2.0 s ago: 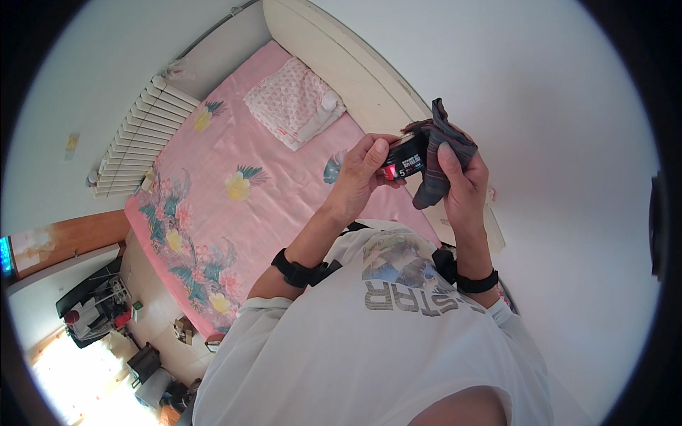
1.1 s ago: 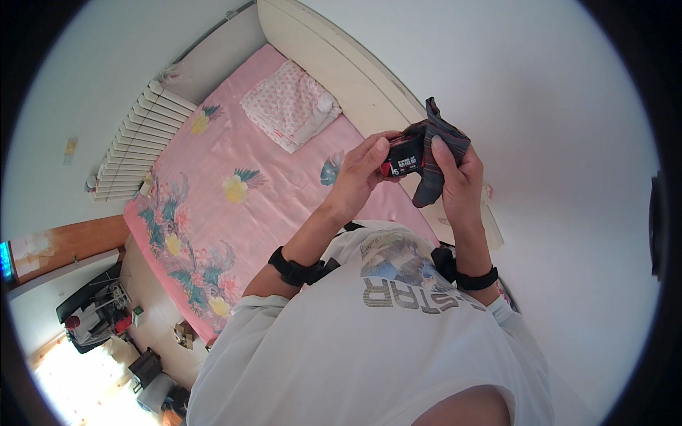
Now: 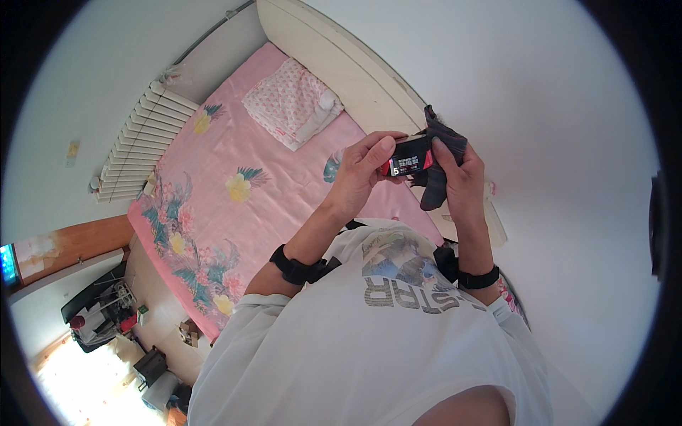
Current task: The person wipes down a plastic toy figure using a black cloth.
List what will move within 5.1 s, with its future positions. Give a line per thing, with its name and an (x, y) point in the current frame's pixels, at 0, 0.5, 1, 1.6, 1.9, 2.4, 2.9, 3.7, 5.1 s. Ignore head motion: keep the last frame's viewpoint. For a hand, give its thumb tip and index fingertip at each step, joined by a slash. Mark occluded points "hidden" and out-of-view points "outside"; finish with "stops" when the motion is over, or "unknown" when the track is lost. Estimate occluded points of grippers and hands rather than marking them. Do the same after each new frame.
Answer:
black cloth: (441, 152) (445, 156) (445, 157) (434, 154) (446, 157) (447, 158) (448, 164) (459, 166) (451, 168)
left hand: (384, 134)/(405, 139) (377, 136)/(397, 138) (372, 135)/(399, 135) (384, 138)/(390, 130) (405, 168)/(392, 125) (405, 167)/(398, 124) (404, 169)/(399, 128) (404, 171)/(399, 130) (415, 185)/(399, 137)
right hand: (437, 140)/(430, 136) (444, 143)/(440, 137) (445, 148)/(440, 136) (428, 159)/(433, 134) (459, 146)/(447, 126) (461, 148)/(447, 130) (459, 155)/(452, 134) (458, 168)/(462, 140) (457, 160)/(457, 138)

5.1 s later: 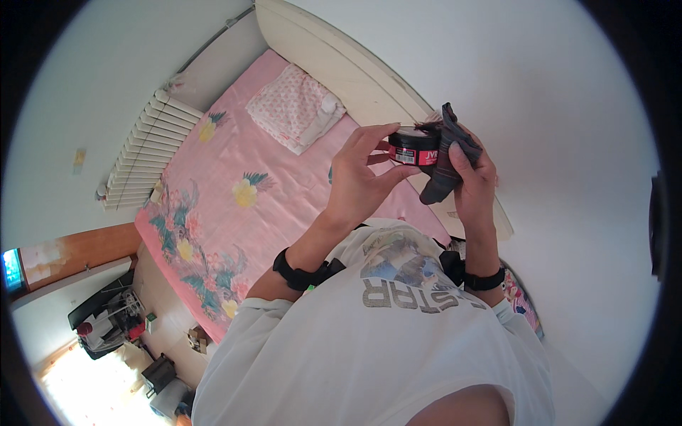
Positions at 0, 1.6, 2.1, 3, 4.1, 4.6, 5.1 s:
black round jar with red label: (413, 147) (420, 146) (411, 156) (406, 158) (401, 156) (398, 156) (408, 167)
black cloth: (448, 152) (449, 154) (445, 159) (442, 156) (446, 156) (443, 154) (431, 152)
left hand: (413, 170)/(394, 125) (413, 163)/(402, 131) (378, 138)/(407, 135) (392, 139)/(419, 141) (366, 135)/(413, 138) (414, 185)/(406, 133) (418, 188)/(407, 135)
right hand: (453, 144)/(452, 123) (450, 144)/(444, 127) (450, 145)/(445, 135) (436, 163)/(443, 137) (440, 160)/(446, 131) (435, 158)/(443, 135) (441, 169)/(432, 143)

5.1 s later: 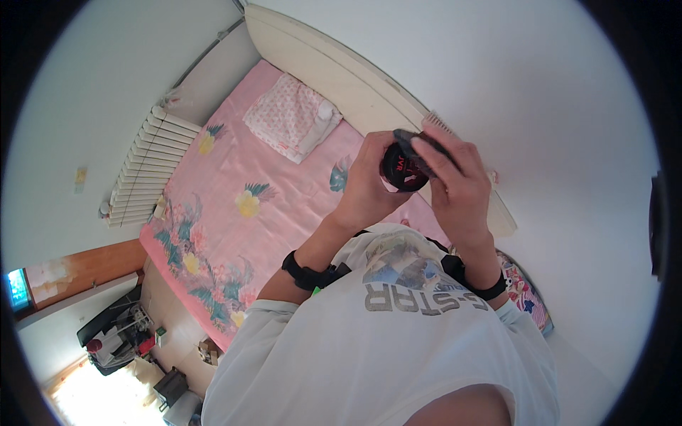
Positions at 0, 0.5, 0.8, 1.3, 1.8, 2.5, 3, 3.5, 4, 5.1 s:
black round jar with red label: (403, 168) (391, 160) (364, 156) (325, 193) (251, 206) (155, 232) (139, 228) (128, 235) (125, 195) (149, 114)
black cloth: (424, 152) (422, 150) (394, 178) (342, 172) (277, 216) (211, 192) (181, 195) (164, 193) (169, 140) (183, 140)
left hand: (415, 188)/(400, 136) (409, 179)/(389, 133) (392, 178)/(374, 135) (363, 198)/(338, 165) (299, 210)/(265, 195) (199, 226)/(195, 205) (171, 224)/(172, 214) (156, 230)/(156, 232) (145, 201)/(150, 200) (164, 116)/(155, 119)
right hand: (435, 168)/(424, 143) (431, 170)/(416, 146) (405, 189)/(380, 170) (366, 178)/(335, 168) (298, 215)/(271, 215) (210, 194)/(194, 191) (181, 191)/(166, 196) (171, 185)/(159, 198) (171, 136)/(163, 140) (183, 139)/(189, 134)

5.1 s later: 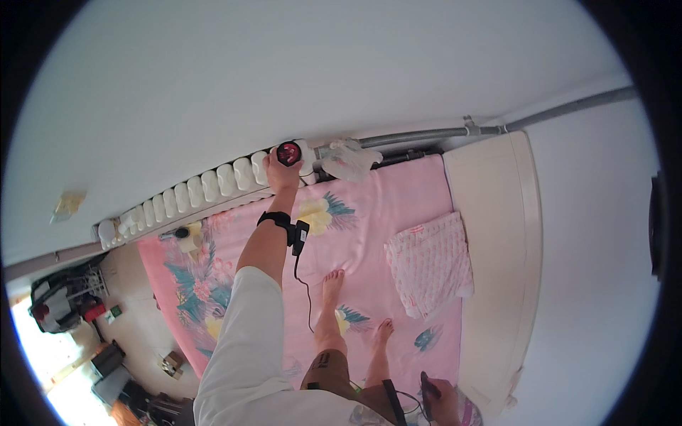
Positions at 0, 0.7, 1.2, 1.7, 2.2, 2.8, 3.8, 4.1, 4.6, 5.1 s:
black cloth: (428, 392) (413, 405) outside outside outside outside outside outside outside outside
white and pink plastic toy figure: (511, 400) (511, 400) (511, 400) (511, 400) (511, 400) (512, 402) outside outside outside outside
left hand: (304, 164)/(279, 149) (298, 295)/(297, 299) (362, 343)/(356, 342) (468, 370)/(464, 366) (488, 392)/(490, 385) (504, 399)/(508, 404) outside outside outside outside
right hand: (429, 390)/(431, 378) (412, 406)/(415, 397) (396, 425)/(394, 422) outside outside outside outside outside outside outside

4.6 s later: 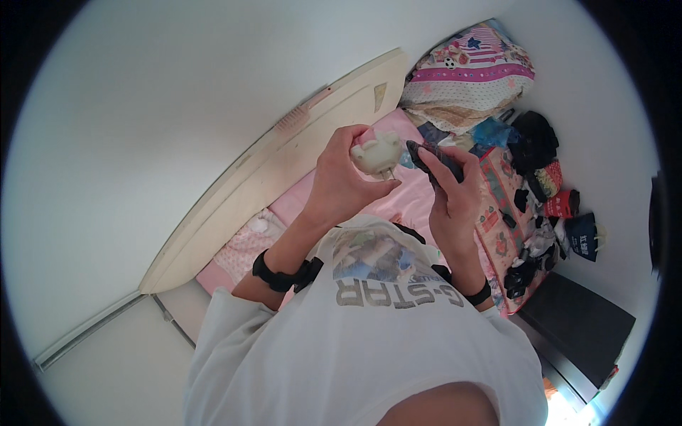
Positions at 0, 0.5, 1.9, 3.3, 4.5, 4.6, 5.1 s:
black cloth: (437, 162) (441, 175) (432, 203) (465, 198) (471, 193) (477, 202) (457, 204)
white and pink plastic toy figure: (376, 154) (390, 162) (396, 174) (420, 179) (414, 190) (416, 190) (408, 202)
left hand: (393, 182)/(370, 133) (407, 199)/(382, 136) (412, 212)/(380, 131) (425, 221)/(416, 142) (420, 232)/(409, 147) (421, 233)/(411, 149) (409, 242)/(411, 166)
right hand: (436, 184)/(420, 155) (442, 190)/(432, 163) (437, 211)/(432, 185) (449, 213)/(439, 191) (455, 210)/(449, 193) (453, 214)/(450, 198) (446, 223)/(433, 214)

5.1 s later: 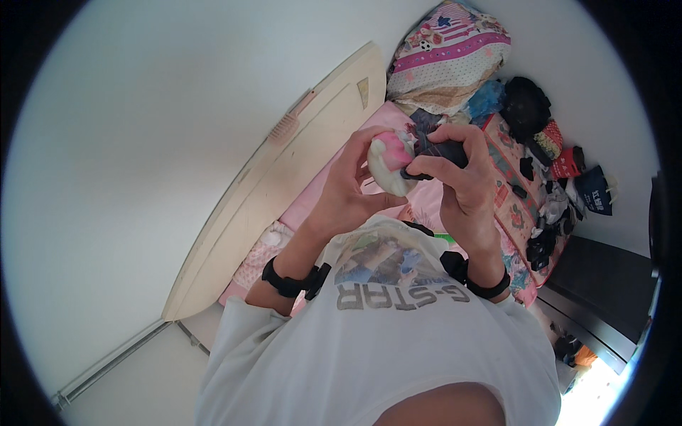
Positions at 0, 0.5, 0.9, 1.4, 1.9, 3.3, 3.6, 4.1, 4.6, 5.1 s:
black cloth: (439, 151) (442, 147) (438, 158) (454, 145) (445, 159) (446, 134) (447, 163) (469, 142) (475, 142) (456, 134)
white and pink plastic toy figure: (391, 162) (383, 142) (367, 131) (392, 146) (395, 148) (403, 155) (402, 152) (399, 155) (404, 158) (410, 164)
left hand: (404, 205)/(388, 129) (403, 186)/(376, 113) (398, 175)/(361, 105) (412, 191)/(382, 110) (417, 183)/(391, 116) (414, 180)/(394, 117) (422, 184)/(400, 120) (415, 197)/(390, 120) (420, 202)/(395, 121) (419, 205)/(405, 128)
right hand: (435, 176)/(416, 165) (443, 167)/(416, 143) (441, 181)/(417, 155) (449, 165)/(427, 138) (438, 183)/(416, 154) (448, 169)/(418, 133) (443, 183)/(420, 156) (453, 165)/(441, 137) (456, 158)/(442, 128) (450, 156)/(434, 124)

